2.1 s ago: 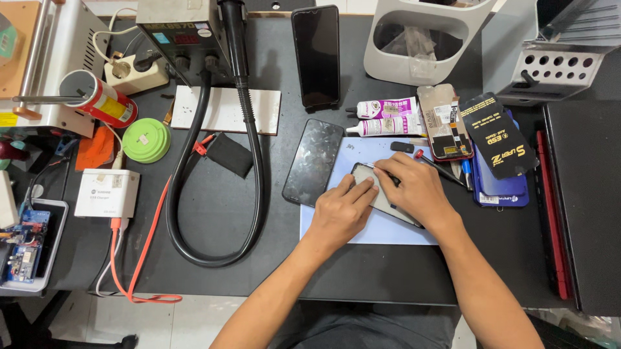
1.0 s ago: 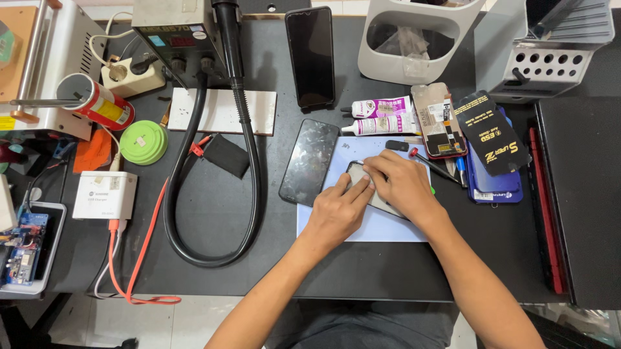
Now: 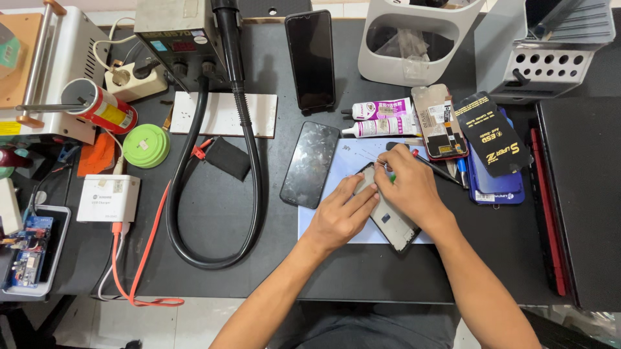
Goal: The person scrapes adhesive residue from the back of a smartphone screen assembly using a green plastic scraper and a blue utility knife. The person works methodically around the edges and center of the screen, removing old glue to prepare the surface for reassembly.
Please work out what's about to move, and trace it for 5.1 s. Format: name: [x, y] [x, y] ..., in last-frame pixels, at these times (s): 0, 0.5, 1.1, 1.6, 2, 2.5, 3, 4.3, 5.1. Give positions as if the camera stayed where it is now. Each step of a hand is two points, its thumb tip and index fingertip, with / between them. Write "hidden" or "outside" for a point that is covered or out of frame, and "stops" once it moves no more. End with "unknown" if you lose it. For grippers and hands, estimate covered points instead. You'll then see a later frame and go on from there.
grey phone screen frame with black rim: [387, 207] [387, 210] [389, 212] [389, 210] [389, 211] [387, 207] [365, 181] [373, 191] [372, 192]
black metal tweezers: [386, 167] [394, 160] [396, 162] [398, 162] [398, 153] [404, 150] [401, 161] [420, 174] [418, 175]
left hand: [367, 203]/[374, 194] [368, 203]/[375, 196] [368, 203]/[375, 196] [365, 203]/[373, 195] [363, 203]/[373, 195] [359, 201]/[369, 191] [340, 183]/[345, 164] [363, 199]/[372, 187] [358, 200]/[370, 188]
right hand: [376, 167]/[379, 161] [387, 160]/[390, 153] [378, 164]/[381, 166] [382, 164]/[384, 162] [385, 159]/[384, 165] [392, 154]/[397, 166] [383, 169]/[382, 168] [410, 180]/[410, 168] [407, 178]/[408, 169]

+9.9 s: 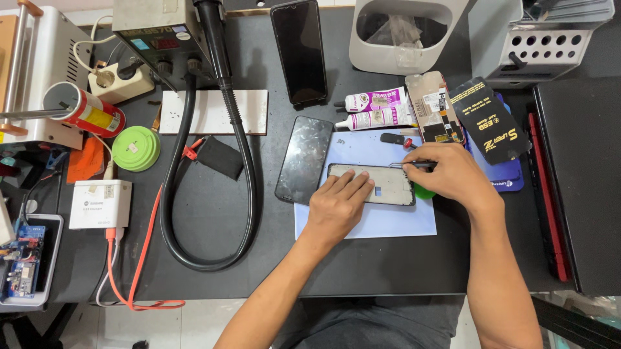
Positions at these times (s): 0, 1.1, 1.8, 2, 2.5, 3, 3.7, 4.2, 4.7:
black metal tweezers: [416, 164] [413, 165] [409, 165] [407, 167] [389, 170] [388, 169] [409, 169] stops
right hand: [407, 169]/[407, 159] [405, 171]/[404, 162] [400, 173]/[400, 164] [396, 173]/[396, 163] [381, 173]/[382, 164] [380, 174]/[382, 165] [396, 173]/[399, 165] stops

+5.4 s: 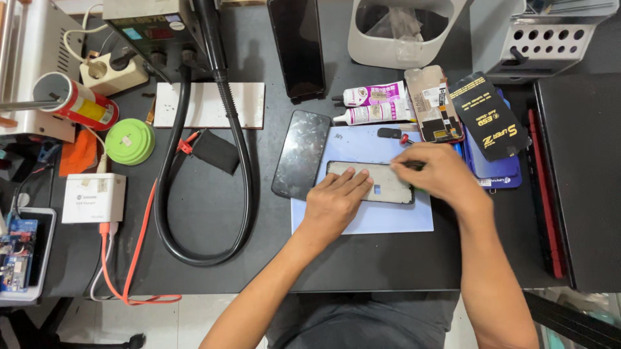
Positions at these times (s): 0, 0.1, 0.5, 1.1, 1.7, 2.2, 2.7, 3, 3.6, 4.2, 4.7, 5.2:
black metal tweezers: [408, 164] [404, 164] [398, 164] [411, 163] [410, 162] [411, 164] [407, 162] [403, 153] [399, 157] [393, 152] [398, 154] [390, 160]
right hand: [395, 170]/[396, 160] [391, 169]/[395, 160] [388, 170]/[391, 160] [398, 169]/[401, 158] [396, 167]/[401, 159] [397, 169]/[401, 159] [395, 166]/[397, 159] [392, 155]/[397, 146] [385, 164]/[390, 156] [376, 158]/[388, 153] [382, 161]/[387, 153] [377, 161]/[380, 158]

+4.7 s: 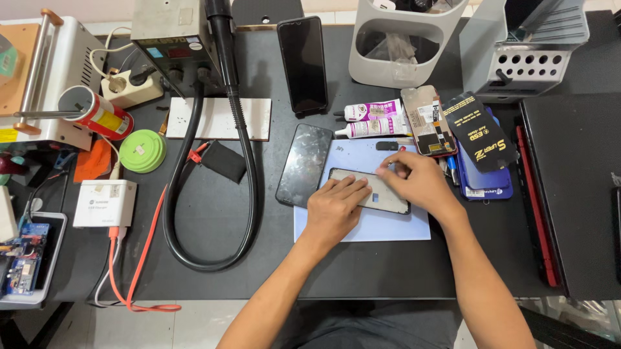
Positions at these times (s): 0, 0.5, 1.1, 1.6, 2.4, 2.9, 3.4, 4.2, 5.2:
black metal tweezers: [396, 169] [388, 174] [399, 173] [392, 174] [410, 173] [422, 161] [419, 167] [401, 177] [408, 178]
right hand: [381, 175]/[386, 168] [376, 174]/[379, 171] [386, 180]/[390, 169] [382, 174]/[384, 172] [398, 177]/[399, 166] [411, 161]/[412, 149] [408, 180]/[413, 161] [393, 180]/[392, 169] [400, 178]/[397, 171]

